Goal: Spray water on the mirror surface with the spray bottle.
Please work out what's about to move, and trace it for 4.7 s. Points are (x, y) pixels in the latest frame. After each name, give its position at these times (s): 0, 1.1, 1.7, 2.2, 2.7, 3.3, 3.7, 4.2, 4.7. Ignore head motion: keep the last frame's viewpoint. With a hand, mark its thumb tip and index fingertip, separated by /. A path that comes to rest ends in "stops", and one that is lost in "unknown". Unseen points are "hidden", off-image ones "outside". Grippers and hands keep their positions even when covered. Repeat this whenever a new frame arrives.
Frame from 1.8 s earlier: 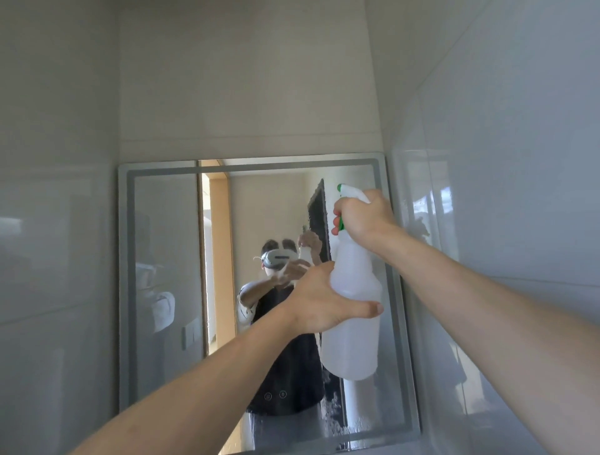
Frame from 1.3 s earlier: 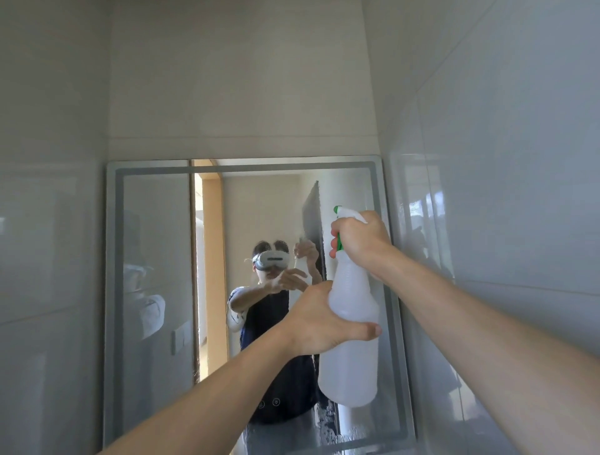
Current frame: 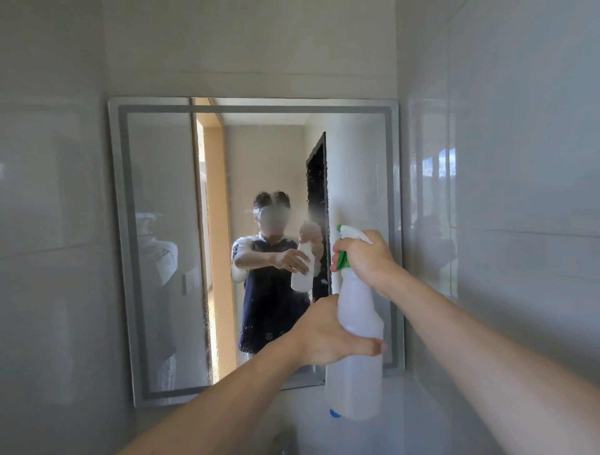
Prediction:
white spray bottle with green trigger: (356, 324) (359, 384) (354, 403) (357, 437) outside outside outside outside outside
left hand: (383, 346)/(369, 321) (390, 412)/(370, 378) (385, 431)/(362, 397) outside/(368, 427) outside outside outside outside outside
right hand: (341, 252)/(339, 258) (346, 305)/(344, 307) (342, 320)/(337, 328) (346, 351)/(345, 361) (346, 384)/(344, 398) (356, 416)/(352, 417) (371, 423)/(370, 427) (389, 429)/(389, 431) (353, 420)/(353, 428)

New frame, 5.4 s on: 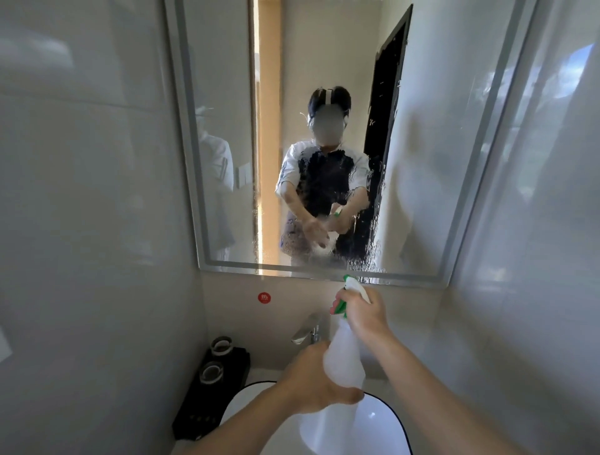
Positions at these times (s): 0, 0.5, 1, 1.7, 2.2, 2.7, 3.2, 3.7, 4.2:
white spray bottle with green trigger: (342, 368) (339, 363) (336, 348) (339, 305) (345, 283) (340, 253) (335, 225) (335, 198) (344, 173)
left hand: (365, 396)/(345, 352) (361, 389)/(343, 347) (354, 370)/(340, 336) (361, 332)/(348, 302) (370, 315)/(356, 276) (361, 285)/(350, 248) (356, 253)/(344, 221) (359, 224)/(345, 193) (366, 202)/(361, 165)
right hand: (342, 299)/(338, 311) (330, 303)/(328, 306) (325, 284)/(323, 286) (337, 235)/(328, 240) (341, 210)/(336, 221) (335, 177)/(336, 188) (332, 142)/(327, 159) (341, 106)/(332, 129) (348, 70)/(330, 90)

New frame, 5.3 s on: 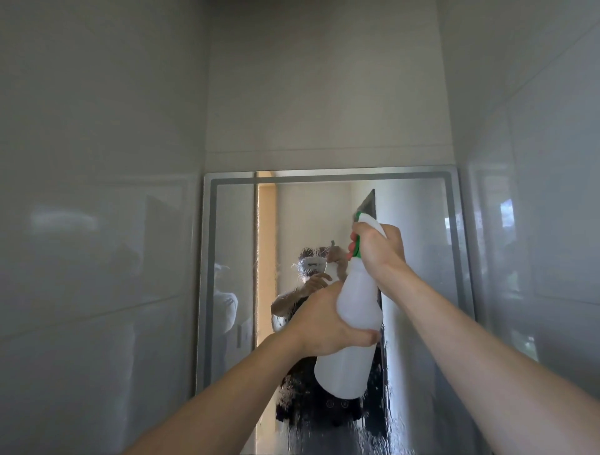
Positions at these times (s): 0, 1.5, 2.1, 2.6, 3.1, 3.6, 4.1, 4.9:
white spray bottle with green trigger: (356, 308) (301, 303) (312, 346) (335, 383) outside outside outside outside
left hand: (377, 336)/(366, 299) (322, 339)/(311, 293) (334, 382)/(322, 335) (372, 429)/(341, 372) outside/(354, 438) outside outside outside
right hand: (355, 233)/(353, 243) (295, 231)/(289, 242) (299, 267)/(295, 273) (320, 297)/(317, 306) (334, 353)/(334, 367) (339, 417)/(337, 435) (316, 446)/outside outside

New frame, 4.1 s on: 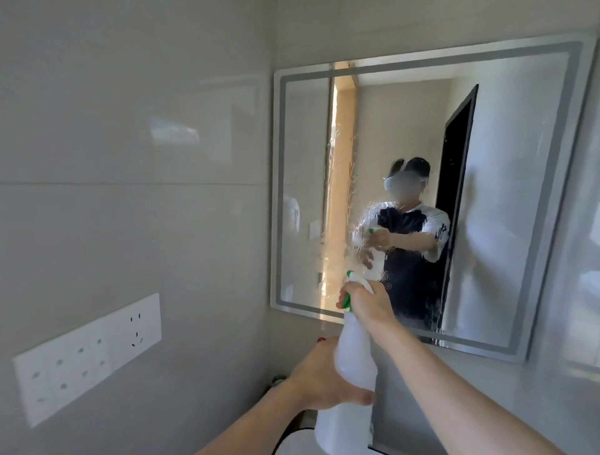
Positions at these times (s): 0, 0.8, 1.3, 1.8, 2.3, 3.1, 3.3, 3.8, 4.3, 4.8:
white spray bottle with green trigger: (352, 364) (343, 393) (327, 405) (286, 399) (283, 379) (292, 346) (292, 327) (288, 305) (291, 274) (290, 242)
left hand: (378, 398)/(359, 357) (362, 418)/(354, 384) (344, 439)/(341, 400) (305, 427)/(298, 381) (297, 408)/(294, 371) (306, 374)/(302, 333) (305, 354)/(301, 319) (301, 332)/(299, 293) (304, 300)/(302, 266) (300, 266)/(297, 239)
right hand: (348, 292)/(342, 300) (334, 319)/(331, 328) (318, 337)/(316, 350) (282, 321)/(281, 338) (286, 311)/(283, 328) (291, 280)/(291, 298) (290, 258)/(288, 273) (294, 240)/(289, 254) (295, 209)/(296, 218) (293, 174)/(287, 183)

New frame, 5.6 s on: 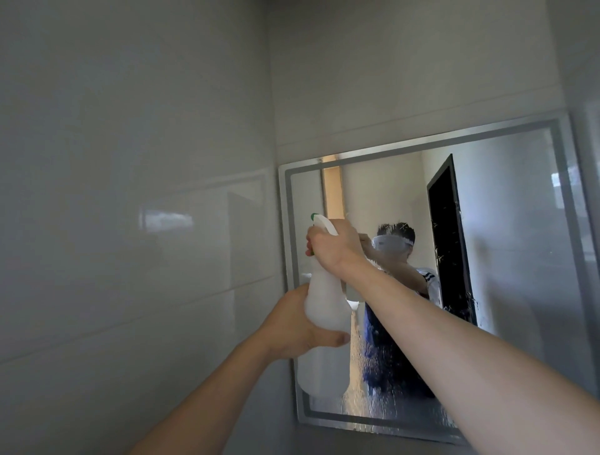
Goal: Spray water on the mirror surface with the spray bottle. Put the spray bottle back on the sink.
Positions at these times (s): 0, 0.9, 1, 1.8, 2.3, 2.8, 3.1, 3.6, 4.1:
white spray bottle with green trigger: (325, 308) (401, 322) (435, 338) outside outside outside outside outside outside
left hand: (348, 339)/(336, 301) (430, 362)/(409, 311) (469, 381)/(446, 332) outside outside outside outside outside outside
right hand: (314, 233)/(309, 243) (391, 251)/(392, 266) (428, 264)/(427, 278) outside outside outside outside outside outside

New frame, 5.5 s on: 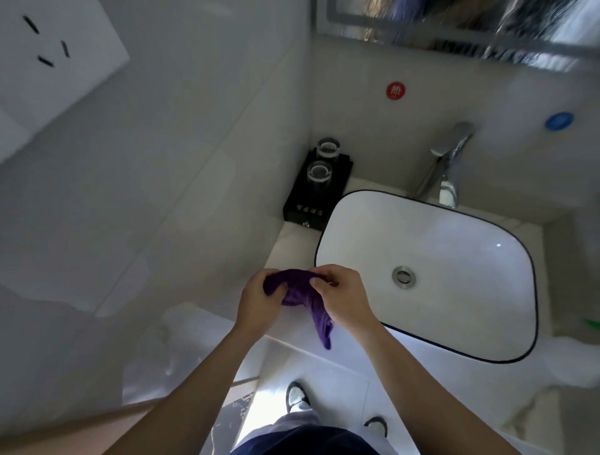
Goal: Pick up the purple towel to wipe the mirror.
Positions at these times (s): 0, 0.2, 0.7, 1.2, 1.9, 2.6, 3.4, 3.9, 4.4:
purple towel: (305, 296) (329, 291) (432, 299) (516, 314) (569, 237) (598, 253) outside outside outside
left hand: (285, 284)/(285, 276) (315, 259)/(301, 243) (406, 251)/(401, 254) (509, 233)/(525, 218) (573, 169)/(589, 180) (540, 237)/(537, 237) outside outside unknown
right hand: (316, 281)/(307, 277) (343, 264)/(340, 261) (487, 267)/(490, 273) outside outside outside outside outside unknown

